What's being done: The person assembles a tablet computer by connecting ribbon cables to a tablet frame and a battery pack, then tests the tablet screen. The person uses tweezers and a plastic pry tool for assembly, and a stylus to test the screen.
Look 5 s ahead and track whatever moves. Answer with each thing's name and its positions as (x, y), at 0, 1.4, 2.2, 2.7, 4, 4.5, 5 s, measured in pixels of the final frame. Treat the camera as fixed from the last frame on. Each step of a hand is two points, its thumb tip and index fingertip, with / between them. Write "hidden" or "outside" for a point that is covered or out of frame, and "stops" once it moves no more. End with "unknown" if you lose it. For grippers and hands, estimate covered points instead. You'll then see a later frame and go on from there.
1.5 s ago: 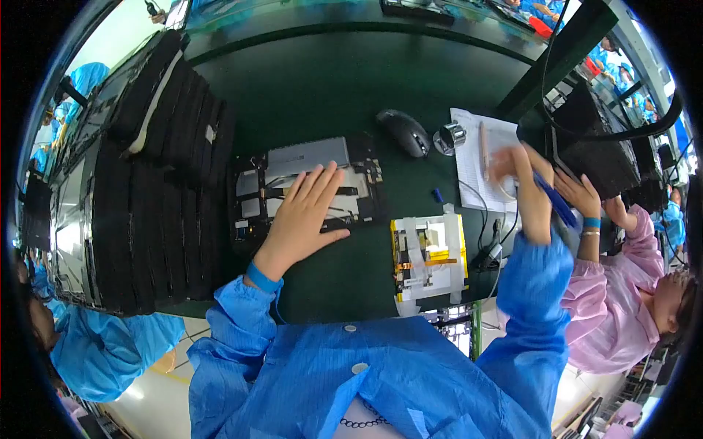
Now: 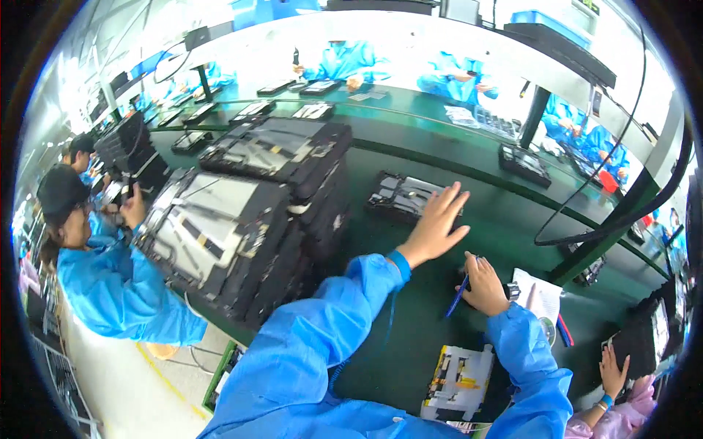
black tablet frame with silver back: (411, 200) (370, 210) (370, 210) hidden hidden hidden hidden
tablet screen assembly with ribbon cables: (207, 225) (209, 222) (392, 361) (357, 375) (347, 378) (352, 381) (352, 355)
blue marker pen: (458, 295) hidden (473, 299) stops
left hand: (467, 229)/(465, 193) (170, 252)/(134, 205) (337, 413)/(294, 376) (310, 403)/(281, 358) (273, 366)/(289, 345) (290, 350)/(306, 348) (282, 331)/(283, 315)
right hand: (464, 288)/(469, 260) (278, 224)/(290, 194) (483, 372)/(499, 342) (420, 383)/(436, 355) (429, 390)/(424, 384) (434, 391)/(424, 393) (424, 432)/(411, 418)

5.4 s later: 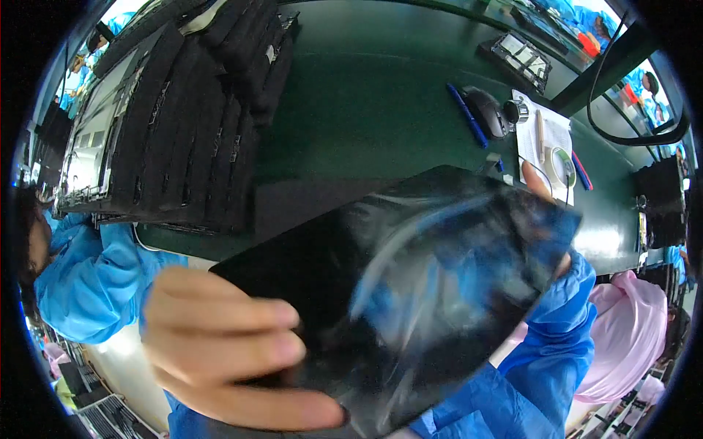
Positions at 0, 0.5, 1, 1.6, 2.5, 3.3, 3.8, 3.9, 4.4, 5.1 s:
tablet screen assembly with ribbon cables: (401, 291) (349, 242) (334, 246) (328, 250) (328, 250) (332, 236) (333, 225) stops
clear protective screen film: (412, 291) (354, 241) (348, 247) (347, 213) stops
left hand: (289, 373)/(322, 406) (259, 259)/(302, 240) (326, 259)/(362, 211) (462, 223)/(454, 218) (438, 208)/(425, 204) (441, 203)/(427, 201) (457, 212)/(440, 211) (448, 209)/(436, 209) (430, 205)/(421, 202) (439, 208)/(431, 204)
right hand: (525, 170)/(485, 187) (453, 224)/(454, 213) (439, 228)/(444, 226) (491, 228)/(491, 222) (484, 222)/(481, 216) (403, 315)/(411, 257) (426, 301)/(432, 265) (478, 269)/(469, 253) (486, 242)/(479, 230) (467, 246)/(468, 221)

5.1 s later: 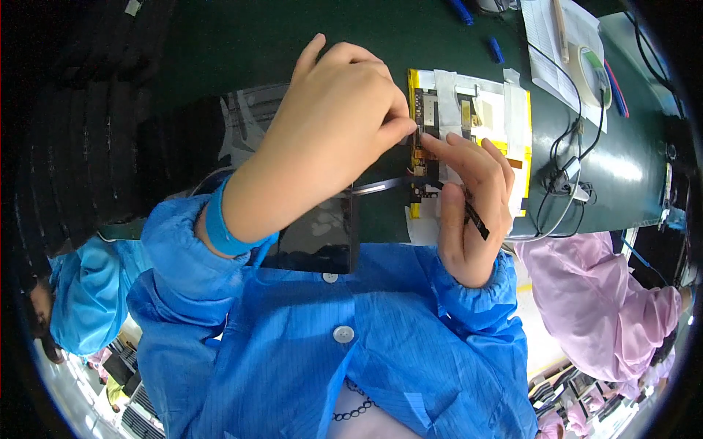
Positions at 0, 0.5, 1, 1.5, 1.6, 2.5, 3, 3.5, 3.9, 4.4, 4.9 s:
left hand: (398, 124)/(386, 117) (391, 128)/(378, 122) (416, 133)/(426, 115) (381, 165)/(413, 147) (391, 161)/(420, 148) (400, 151)/(404, 146) (398, 152)/(401, 149) unknown
right hand: (444, 184)/(444, 148) (437, 183)/(434, 150) (478, 220)/(462, 150) (451, 181)/(439, 172) (450, 175)/(445, 159) (473, 160)/(464, 148) (457, 176)/(451, 154) (440, 190)/(431, 154) (520, 119)/(514, 94) (511, 107)/(494, 86) (528, 117)/(511, 95)

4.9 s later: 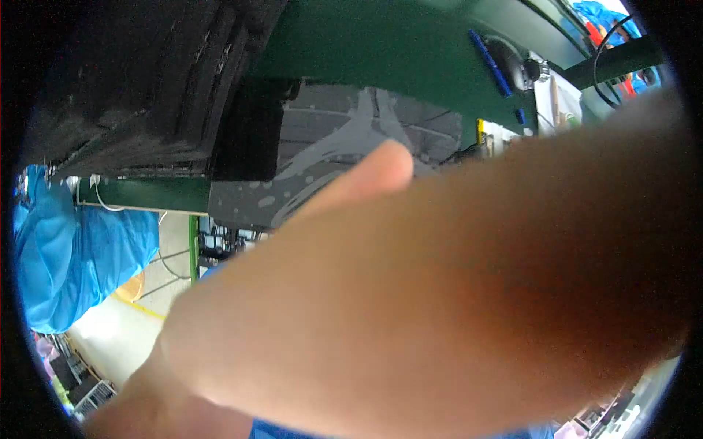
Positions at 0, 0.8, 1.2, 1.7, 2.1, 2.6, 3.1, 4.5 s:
tablet screen assembly with ribbon cables: (335, 159) (328, 164) (336, 164) (334, 171) (330, 176) (332, 170) (349, 156) (340, 187)
clear protective screen film: (341, 156) (332, 169) (339, 168) (347, 174) (347, 177) (344, 180) (352, 193) (366, 261)
left hand: outside/(59, 186) (256, 229)/(210, 176) (217, 237)/(227, 193) (231, 234)/(232, 198) (257, 265)/(260, 224) (258, 107)/(261, 98) (314, 324)/(323, 322) (212, 205)/(201, 171)
right hand: (529, 158)/(520, 143) (537, 165)/(524, 145) (451, 266)/(433, 244) (432, 239)/(410, 202) (444, 243)/(429, 213) (483, 220)/(468, 184) (469, 169)/(464, 130) (383, 338)/(371, 321)

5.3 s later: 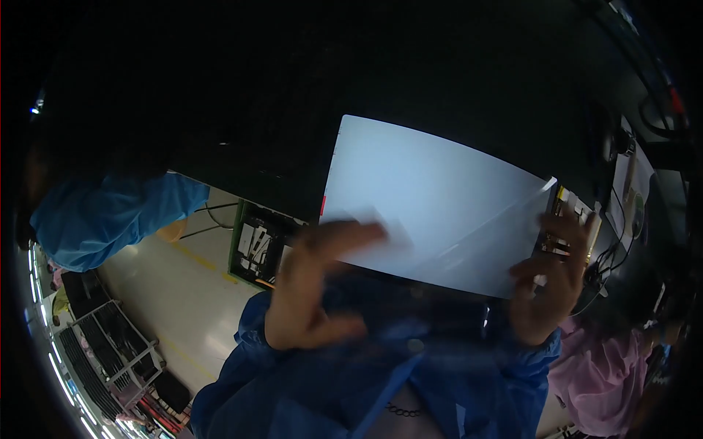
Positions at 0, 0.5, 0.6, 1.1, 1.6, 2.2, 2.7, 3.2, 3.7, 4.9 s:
tablet screen assembly with ribbon cables: (434, 209) (438, 208) (437, 211) (429, 198) (431, 235) (433, 214) (446, 222) (447, 210) (449, 216) (449, 216)
clear protective screen film: (489, 269) (510, 265) (516, 267) (495, 248) (468, 223) (452, 214) (456, 227) (451, 214) stops
black USB cable with plug: (593, 275) (593, 275) (593, 275) (593, 275) (593, 275) (593, 275) (593, 275) (593, 275) (602, 263) (563, 265)
left hand: (368, 311)/(365, 234) (344, 232)/(319, 171) (339, 237)/(310, 177) (418, 304)/(470, 315) (424, 212)/(482, 247) (396, 128)/(404, 128) (392, 213)/(402, 198) (383, 235)/(421, 203) (476, 295)/(495, 288) (495, 197)/(531, 145)
right hand: (531, 275)/(520, 276) (557, 263)/(546, 264) (566, 263)/(554, 266) (542, 231)/(536, 203) (501, 235)/(522, 176) (484, 304)/(507, 272) (466, 277)/(471, 260) (451, 358)/(466, 311) (620, 259)/(623, 261) (551, 277)/(543, 265)

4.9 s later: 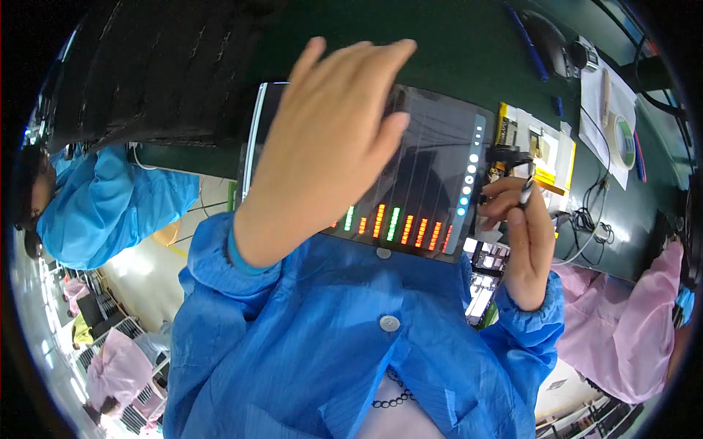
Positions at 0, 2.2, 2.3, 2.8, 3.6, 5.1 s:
tablet screen assembly with ribbon cables: (379, 170) (359, 171) (343, 181) (360, 155) stops
clear protective screen film: (390, 170) (359, 171) (343, 181) (360, 155) stops
black USB cable with plug: (527, 192) (515, 204) (502, 212) (519, 218) (519, 218) (518, 246)
left hand: (392, 114)/(411, 49) (247, 160)/(239, 127) (212, 175)/(226, 136) (441, 269)/(467, 247) (440, 276)/(458, 256) (491, 255)/(501, 238)
right hand: (513, 208)/(496, 193) (492, 232)/(496, 222) (490, 233)/(496, 226) (541, 46)/(546, 16) (559, 50)/(562, 27) (504, 253)/(521, 244)

